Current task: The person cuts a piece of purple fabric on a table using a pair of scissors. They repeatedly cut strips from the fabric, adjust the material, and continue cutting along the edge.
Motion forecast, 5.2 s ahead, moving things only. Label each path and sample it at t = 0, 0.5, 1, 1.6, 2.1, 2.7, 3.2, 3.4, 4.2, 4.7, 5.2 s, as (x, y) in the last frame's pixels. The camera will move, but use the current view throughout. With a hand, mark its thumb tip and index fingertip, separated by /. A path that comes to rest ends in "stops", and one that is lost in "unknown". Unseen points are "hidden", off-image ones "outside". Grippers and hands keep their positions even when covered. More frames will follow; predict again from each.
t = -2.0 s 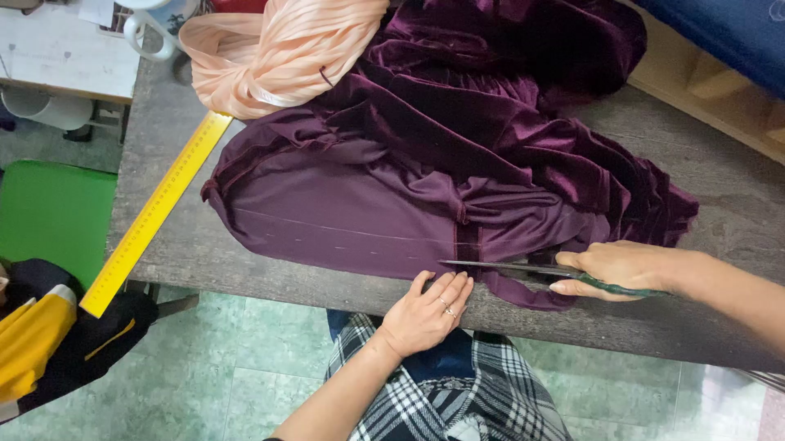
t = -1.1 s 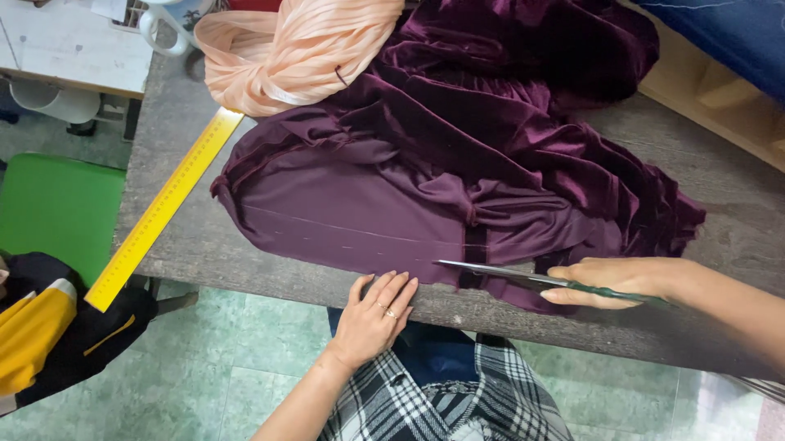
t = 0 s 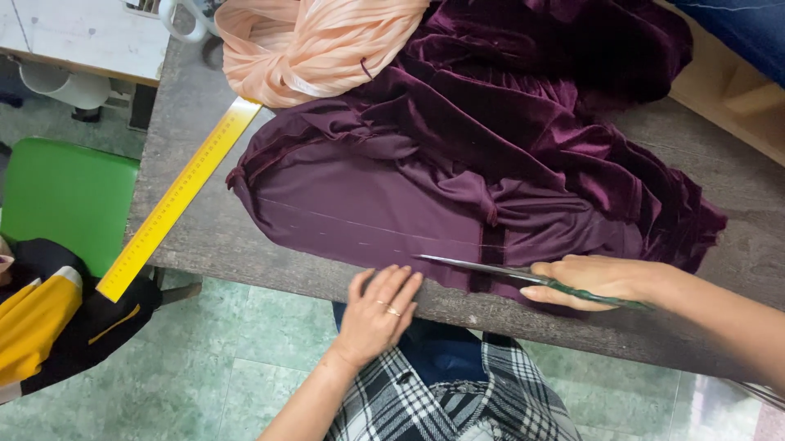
green-handled scissors: (530, 277) (521, 274) (491, 272) (471, 272) (470, 271) (470, 275) (467, 277) (468, 275) (431, 268) (421, 270) (400, 264)
purple velvet fabric: (485, 154) (483, 152) (480, 150) (479, 148) (476, 143) (474, 147) (471, 149) (470, 148) (463, 146) stops
left hand: (415, 302)/(420, 277) (384, 295)/(391, 272) (383, 298)/(390, 272) (382, 298)/(389, 272) (380, 297)/(385, 274) (331, 284)/(328, 256) (317, 283)/(312, 256) stops
right hand: (526, 297)/(555, 298) (515, 292)/(548, 294) (486, 283)/(518, 291) (458, 286)/(489, 290) (461, 294)/(488, 280) (461, 292)/(481, 292) (460, 290)/(479, 296) (459, 289)/(481, 298) (419, 280)/(450, 287) (404, 279)/(438, 292) (386, 274)/(421, 287)

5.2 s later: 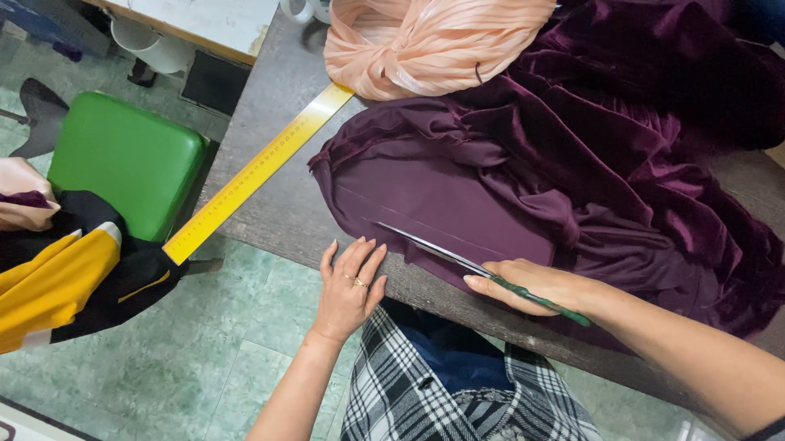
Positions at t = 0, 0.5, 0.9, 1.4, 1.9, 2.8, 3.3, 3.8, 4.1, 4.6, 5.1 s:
green-handled scissors: (481, 271) (469, 268) (523, 292) (536, 279) (700, 298) (643, 276) (752, 341) outside outside outside (736, 317)
purple velvet fabric: (559, 162) (559, 161) (566, 162) (609, 181) (612, 185) (673, 180) (622, 181) (628, 154) (636, 157) (588, 137) (605, 161)
left hand: (385, 275)/(384, 246) (385, 276)/(384, 247) (384, 273)/(377, 259) (523, 294)/(517, 300) (619, 328)/(614, 299) (651, 300)/(653, 300) (634, 234)/(712, 173) outside (678, 80)/(702, 52) (487, 198)/(496, 193) (365, 208)/(401, 214)
right hand: (468, 279)/(497, 297) (456, 277)/(483, 294) (513, 311)/(546, 307) (511, 316)/(509, 264) (646, 318)/(670, 325) (602, 303)/(637, 308) (697, 341)/(718, 360) outside outside outside (704, 339)/(722, 355)

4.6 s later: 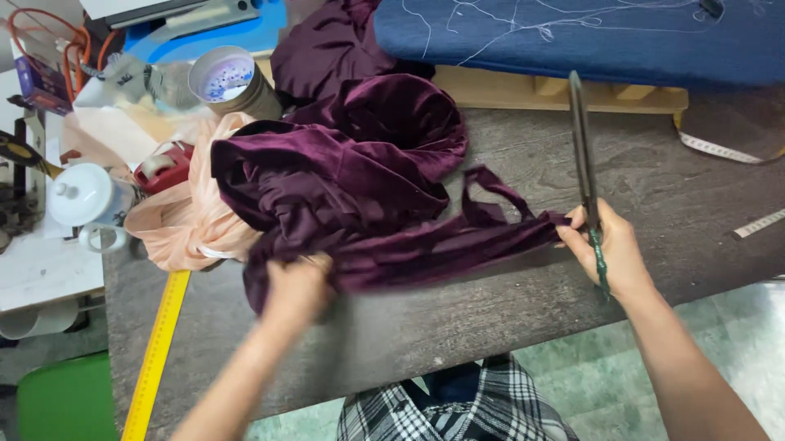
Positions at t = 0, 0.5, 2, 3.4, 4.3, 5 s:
green-handled scissors: (589, 190) (515, 264) (439, 296) (453, 324) (478, 281) (440, 247)
purple velvet fabric: (356, 196) (351, 223) (338, 206) (329, 230) stops
left hand: (318, 285)/(321, 277) (210, 371)/(238, 356) (299, 283)/(285, 271) (328, 397)/(322, 394) (249, 332)/(231, 298) (371, 304)/(374, 278)
right hand: (563, 229)/(578, 228) (506, 295)/(524, 299) (462, 313)/(459, 294) (483, 336)/(471, 324) (495, 298)/(489, 284) (452, 265)/(447, 245)

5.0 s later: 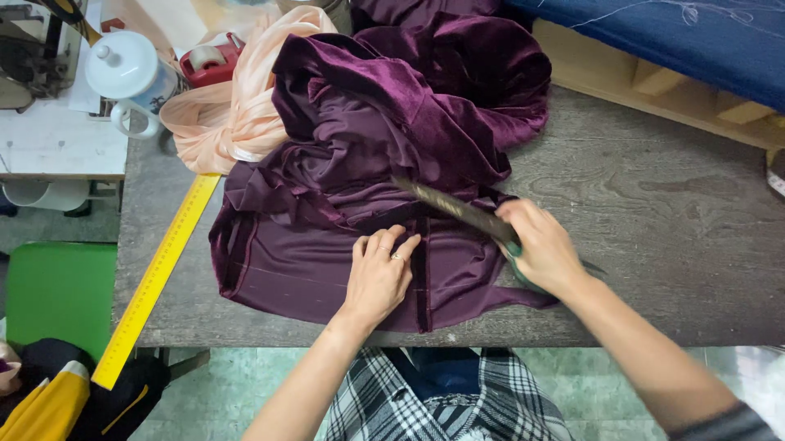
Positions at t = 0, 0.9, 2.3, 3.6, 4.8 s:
green-handled scissors: (493, 225) (525, 276) (646, 270) (577, 264) (558, 282)
purple velvet fabric: (378, 174) (382, 169) (395, 182) (394, 201) (394, 205)
left hand: (407, 264)/(418, 239) (389, 251)/(400, 224) (480, 330)/(476, 304) (495, 339)/(486, 311) (442, 347)/(431, 325)
right hand: (499, 247)/(502, 224) (534, 295)/(532, 274) (651, 288)/(658, 286) (584, 282)/(597, 266) (561, 301)/(584, 291)

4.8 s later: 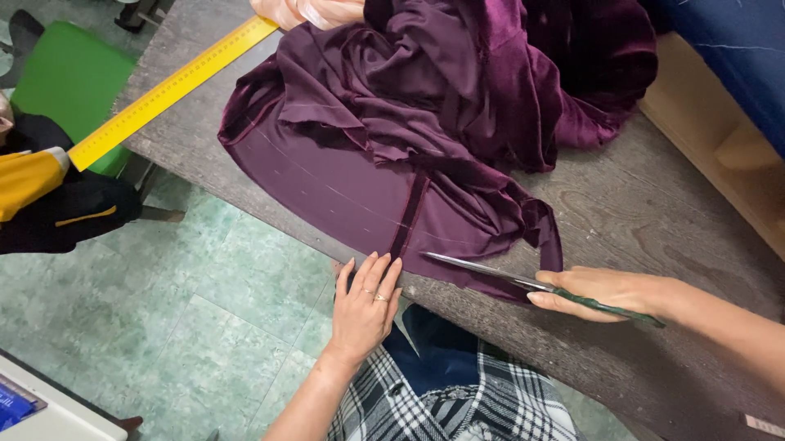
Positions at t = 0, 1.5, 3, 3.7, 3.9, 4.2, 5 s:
green-handled scissors: (540, 285) (474, 283) (446, 266) (440, 271) (416, 259) (409, 257) (399, 251)
purple velvet fabric: (427, 129) (427, 128) (417, 110) (420, 111) (419, 111) (417, 111) (412, 109)
left hand: (399, 286)/(400, 260) (392, 288)/(396, 262) (316, 251)/(319, 222) (351, 279)/(358, 249) (357, 286)/(369, 261) (348, 294)/(366, 264) (285, 232)/(300, 210)
right hand: (533, 303)/(559, 306) (465, 296)/(496, 304) (430, 275)/(462, 297) (423, 281)/(437, 261) (398, 268)/(423, 284) (392, 266)/(416, 282) (382, 259)/(412, 278)

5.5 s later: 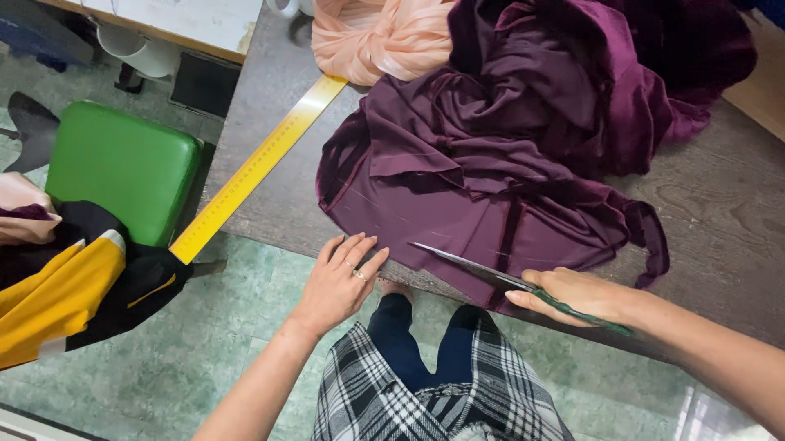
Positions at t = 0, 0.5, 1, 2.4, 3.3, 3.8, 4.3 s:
green-handled scissors: (520, 283) (522, 283) (523, 286) (501, 278) (479, 275) (479, 280) (444, 266)
left hand: (377, 272)/(388, 250) (376, 272)/(388, 251) (375, 271)/(387, 251) (368, 270)/(382, 247) (349, 256)/(357, 232) (347, 255)/(355, 232) (345, 254)/(348, 230)
right hand: (510, 296)/(537, 306) (511, 296)/(538, 301) (510, 302)/(539, 301) (489, 293)/(511, 308) (467, 282)/(491, 298) (464, 290)/(490, 308) (427, 274)/(455, 292)

